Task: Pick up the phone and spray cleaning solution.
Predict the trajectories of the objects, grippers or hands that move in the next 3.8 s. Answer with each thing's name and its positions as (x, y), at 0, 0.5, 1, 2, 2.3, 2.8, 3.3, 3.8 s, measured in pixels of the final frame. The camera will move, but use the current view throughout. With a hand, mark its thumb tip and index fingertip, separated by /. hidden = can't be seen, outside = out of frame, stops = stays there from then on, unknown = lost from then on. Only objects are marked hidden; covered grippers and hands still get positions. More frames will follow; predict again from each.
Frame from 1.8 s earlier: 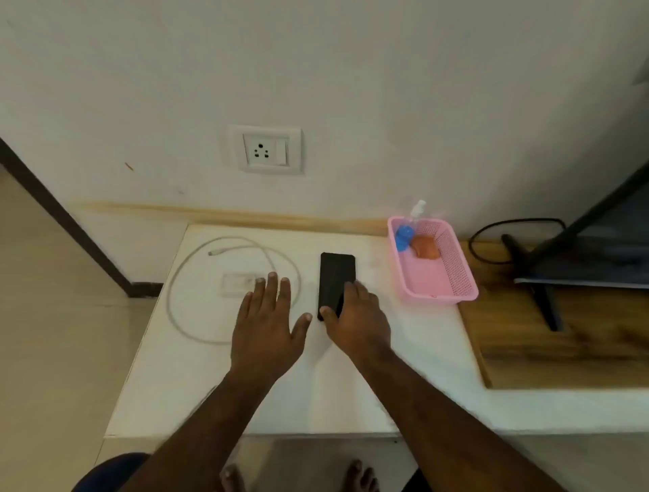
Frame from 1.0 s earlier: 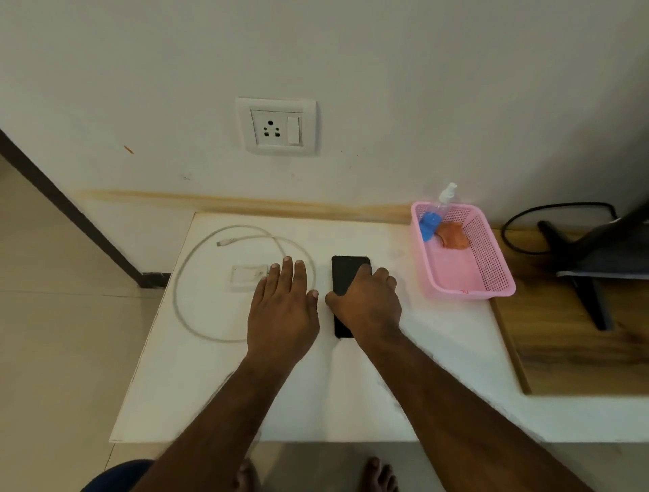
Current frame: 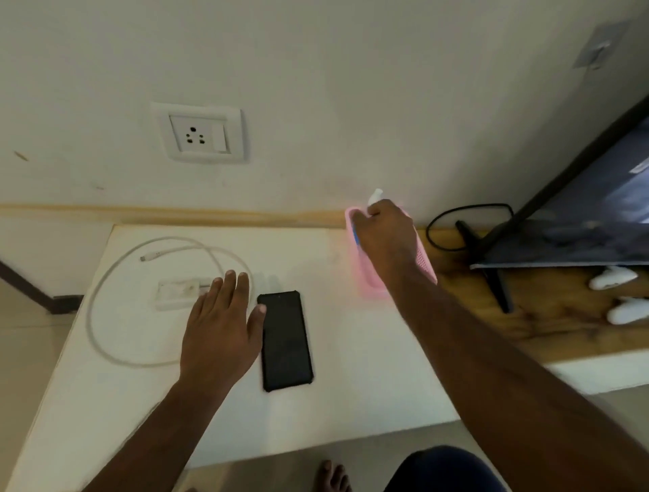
clear spray bottle of blue liquid: (371, 205) (366, 217) (371, 204) (373, 233) (373, 233) (373, 233) (376, 264) (329, 258)
pink plastic basket: (385, 262) (385, 262) (385, 262) (390, 253) (395, 278) (399, 302) stops
left hand: (259, 307)/(239, 282) (271, 304)/(247, 280) (277, 301)/(251, 277) (275, 304)/(245, 278) (274, 303)/(244, 277) (275, 304)/(244, 278) (275, 303)/(245, 278) (262, 290)/(240, 270)
right hand: (357, 209)/(368, 214) (356, 216)/(371, 214) (362, 207)/(380, 204) (361, 294)/(370, 282) (364, 323)/(368, 309) (362, 334)/(379, 325) (362, 261)/(379, 252) (312, 260)/(328, 238)

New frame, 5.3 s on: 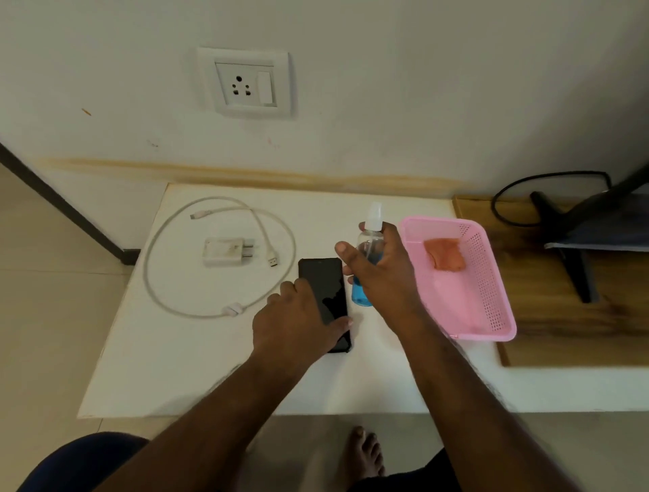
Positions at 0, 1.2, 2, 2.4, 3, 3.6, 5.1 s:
black smartphone: (326, 303) (294, 238) (289, 240) (302, 248) (300, 247) (276, 232) (256, 225)
clear spray bottle of blue liquid: (369, 257) (354, 228) (314, 207) (320, 221) (322, 223) (339, 222) (314, 244)
left hand: (350, 317)/(303, 292) (292, 232)/(306, 226) (257, 213)/(310, 218) (271, 220)/(320, 228) (267, 221)/(316, 227) (239, 211)/(296, 211) (218, 209)/(278, 208)
right hand: (340, 243)/(362, 224) (352, 214)/(368, 192) (313, 230)/(335, 168) (319, 248)/(321, 179) (317, 249)/(321, 181) (331, 244)/(341, 175) (308, 271)/(302, 201)

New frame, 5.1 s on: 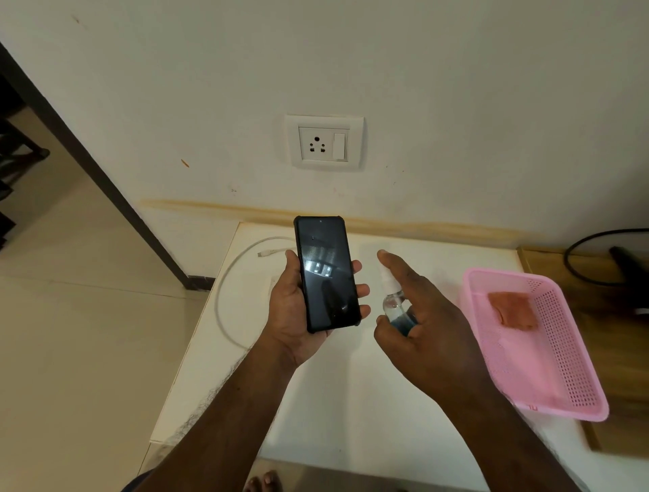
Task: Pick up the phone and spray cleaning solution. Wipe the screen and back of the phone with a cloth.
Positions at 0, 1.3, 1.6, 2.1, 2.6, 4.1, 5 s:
black smartphone: (327, 273) (327, 275) (342, 280) (346, 284) stops
clear spray bottle of blue liquid: (398, 305) (449, 301) (433, 296) (423, 306) stops
orange cloth: (512, 310) (512, 310) (512, 310) (512, 310) hidden (419, 259) (348, 228)
left hand: (292, 255)/(346, 257) (306, 255)/(350, 260) (320, 258)/(365, 263) (319, 261)/(370, 268) (315, 261)/(364, 265) (319, 257)/(372, 266) (331, 272)/(367, 269)
right hand: (378, 324)/(379, 258) (417, 290)/(454, 250) (404, 291)/(434, 270) (400, 303)/(428, 281) (462, 301)/(507, 263) (434, 248)/(438, 242) (347, 265)/(344, 225)

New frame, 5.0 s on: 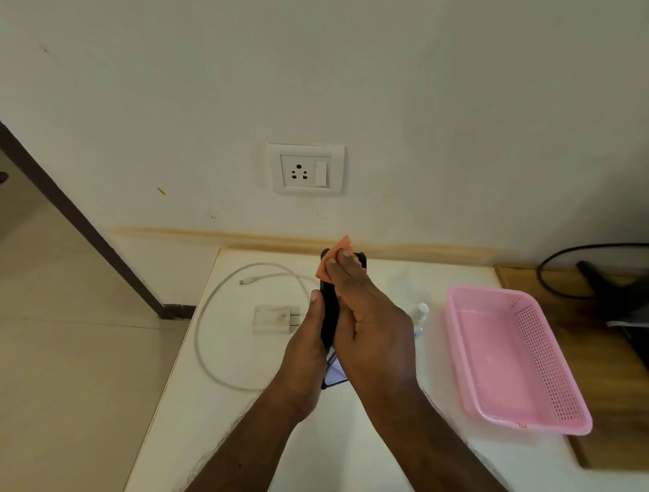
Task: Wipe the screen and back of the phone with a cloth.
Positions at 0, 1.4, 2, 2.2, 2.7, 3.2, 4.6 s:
black smartphone: (333, 317) (323, 309) (316, 306) (315, 306) (309, 303) (303, 301) (281, 292)
orange cloth: (336, 260) (339, 278) (318, 296) (333, 289) (306, 313) (317, 306) (296, 338)
left hand: (319, 303)/(356, 298) (282, 287)/(334, 281) (267, 287)/(328, 286) (269, 287)/(329, 281) (249, 281)/(327, 285) (245, 282)/(318, 277) (213, 286)/(301, 272)
right hand: (336, 296)/(331, 255) (335, 317)/(332, 267) (316, 343)/(304, 303) (335, 339)/(327, 289) (302, 335)/(288, 292) (311, 344)/(305, 295) (305, 401)/(290, 350)

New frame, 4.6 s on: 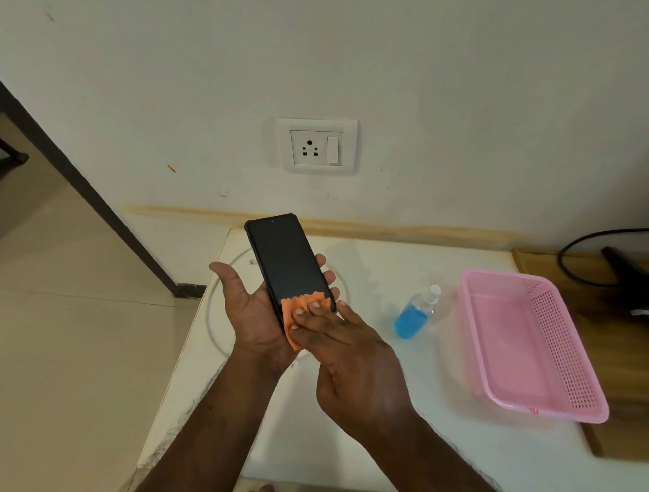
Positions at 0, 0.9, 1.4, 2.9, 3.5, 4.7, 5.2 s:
black smartphone: (290, 271) (336, 291) (349, 305) (309, 277) (346, 295) (324, 281) (309, 276)
orange cloth: (304, 317) (352, 268) (364, 244) (347, 316) (361, 274) (305, 300) (314, 339)
left hand: (221, 262)/(310, 251) (292, 258)/(351, 262) (315, 269)/(379, 283) (242, 265)/(329, 253) (294, 264)/(364, 267) (245, 266)/(349, 272) (238, 265)/(330, 260)
right hand: (312, 378)/(298, 328) (366, 303)/(352, 263) (377, 278)/(364, 240) (362, 339)/(339, 314) (378, 305)/(361, 267) (315, 333)/(296, 306) (336, 352)/(312, 346)

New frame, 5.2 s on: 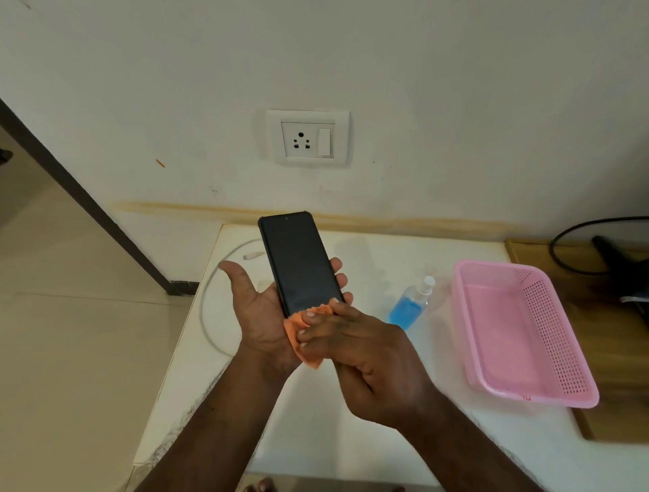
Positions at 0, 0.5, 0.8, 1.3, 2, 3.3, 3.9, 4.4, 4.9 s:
black smartphone: (302, 270) (348, 291) (335, 286) (306, 275) (290, 267) (337, 286) (338, 287) (325, 285) (308, 276)
orange cloth: (308, 333) (388, 220) (354, 248) (334, 290) (305, 320) (390, 240) (350, 237) (364, 253) (462, 354)
left hand: (230, 260)/(323, 253) (295, 259)/(368, 274) (282, 256)/(350, 266) (251, 255)/(317, 255) (235, 263)/(308, 255) (306, 268)/(354, 276) (337, 272)/(352, 265) (299, 259)/(344, 272) (272, 257)/(328, 261)
right hand: (331, 345)/(306, 339) (408, 245)/(399, 206) (385, 293)/(357, 246) (343, 325)/(324, 281) (295, 358)/(294, 307) (394, 235)/(387, 211) (358, 260)/(351, 221) (383, 257)/(376, 234) (481, 353)/(463, 336)

